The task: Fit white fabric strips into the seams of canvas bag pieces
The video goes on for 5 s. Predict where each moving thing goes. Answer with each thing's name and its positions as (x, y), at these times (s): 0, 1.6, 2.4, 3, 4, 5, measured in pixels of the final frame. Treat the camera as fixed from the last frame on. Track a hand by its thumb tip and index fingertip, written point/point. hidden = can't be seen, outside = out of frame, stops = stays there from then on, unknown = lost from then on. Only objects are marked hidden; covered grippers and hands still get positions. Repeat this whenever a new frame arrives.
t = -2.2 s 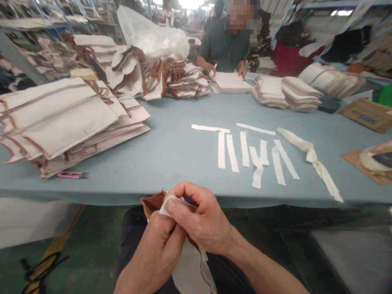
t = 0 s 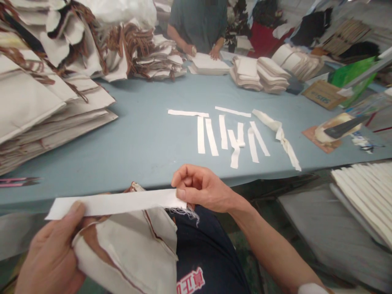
cream canvas bag piece with brown lining: (132, 249) (117, 271) (130, 274) (140, 273) (126, 264) (118, 282)
white fabric strip with frayed end: (116, 203) (125, 211) (147, 205) (140, 183) (135, 219) (122, 250)
left hand: (100, 203)/(103, 209) (71, 212)/(99, 201) (131, 207)/(143, 217) (137, 203)/(148, 208) (106, 239)/(114, 250) (107, 233)/(134, 227)
right hand: (168, 198)/(172, 192) (114, 199)/(117, 209) (114, 212)/(138, 205) (132, 180)/(143, 184) (122, 223)/(136, 226) (98, 246)/(125, 234)

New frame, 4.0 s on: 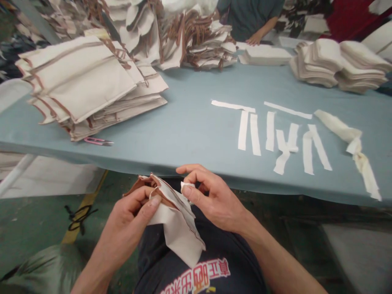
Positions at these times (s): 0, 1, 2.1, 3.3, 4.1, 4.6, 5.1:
cream canvas bag piece with brown lining: (175, 222) (174, 232) (178, 242) hidden (178, 220) (168, 223) (170, 214)
white fabric strip with frayed end: (187, 188) (187, 207) (193, 209) (193, 201) (187, 198) (178, 207) (186, 198)
left hand: (163, 196)/(163, 209) (172, 191)/(183, 195) (191, 207)/(182, 213) unknown
right hand: (178, 188)/(186, 194) (177, 196)/(183, 197) (181, 202)/(186, 200) (173, 217)/(189, 206) (179, 199)/(188, 206) (172, 205)/(179, 212) (170, 201)/(185, 206)

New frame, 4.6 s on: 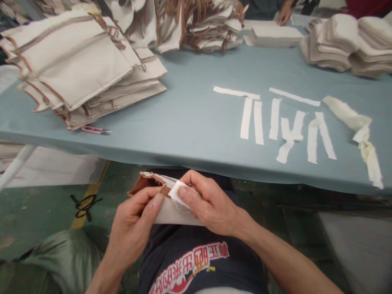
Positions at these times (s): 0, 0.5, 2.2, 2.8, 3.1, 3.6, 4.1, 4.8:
cream canvas bag piece with brown lining: (168, 208) (170, 199) (170, 199) (173, 200) stops
white fabric strip with frayed end: (179, 194) (187, 184) (185, 183) (184, 181) (180, 187) (178, 190) (178, 190) (183, 200)
left hand: (163, 195)/(169, 196) (164, 187)/(175, 180) (167, 185)/(175, 181) (167, 187)/(174, 183) (166, 188)/(173, 187) (165, 190)/(174, 189) stops
right hand: (172, 191)/(180, 198) (170, 186)/(185, 192) (162, 181)/(182, 191) (160, 184)/(181, 192) (157, 186)/(184, 194) (156, 185)/(187, 197) (158, 188)/(185, 197) (160, 192)/(180, 193)

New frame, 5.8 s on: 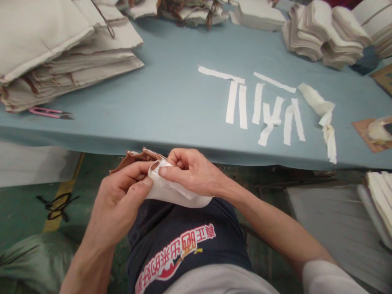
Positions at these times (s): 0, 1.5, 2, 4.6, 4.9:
cream canvas bag piece with brown lining: (164, 190) (167, 195) (166, 196) (174, 222) (177, 221)
white fabric strip with frayed end: (175, 185) (176, 196) (176, 195) (167, 241) (173, 245)
left hand: (153, 176)/(163, 168) (154, 180)/(160, 178) (155, 178)/(166, 181) (141, 176)/(137, 198) (165, 183)/(129, 210)
right hand: (147, 177)/(172, 174) (140, 179)/(170, 179) (171, 153)/(172, 161) (156, 199)/(163, 202) (159, 193)/(166, 197)

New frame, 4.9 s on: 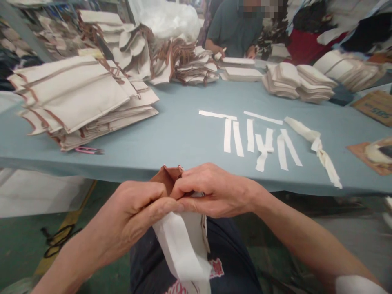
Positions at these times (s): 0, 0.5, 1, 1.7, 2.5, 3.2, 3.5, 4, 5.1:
cream canvas bag piece with brown lining: (184, 233) (185, 237) (184, 222) (180, 225) (178, 230) (170, 239) (171, 239) (173, 232) (166, 229)
white fabric strip with frayed end: (181, 252) (178, 249) (169, 247) (158, 245) (152, 252) (145, 266) (144, 268) (147, 254) (140, 247)
left hand: (176, 200)/(149, 224) (178, 219)/(144, 236) unknown
right hand: (171, 209)/(176, 214) (182, 219)/(185, 212) (190, 201)/(193, 198) (177, 195)/(186, 192) (175, 202)/(184, 194) (177, 195)/(176, 202) (178, 197)/(177, 204) (172, 190)/(175, 194) (171, 186)/(167, 192)

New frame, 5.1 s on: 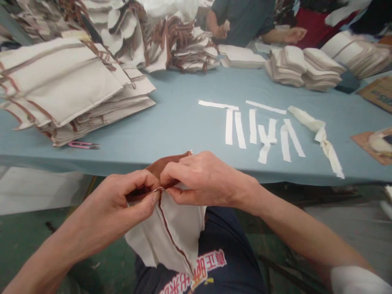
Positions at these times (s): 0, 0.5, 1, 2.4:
cream canvas bag piece with brown lining: (168, 226) (162, 229) (160, 233) (181, 228)
white fabric strip with frayed end: (141, 247) (138, 254) (132, 257) (142, 227)
left hand: (156, 192)/(154, 205) (159, 193)/(158, 205) (159, 199)/(151, 214) (155, 188)/(165, 193)
right hand: (171, 182)/(168, 188) (164, 187)/(169, 191) (168, 182)/(168, 190) (171, 191)/(174, 190)

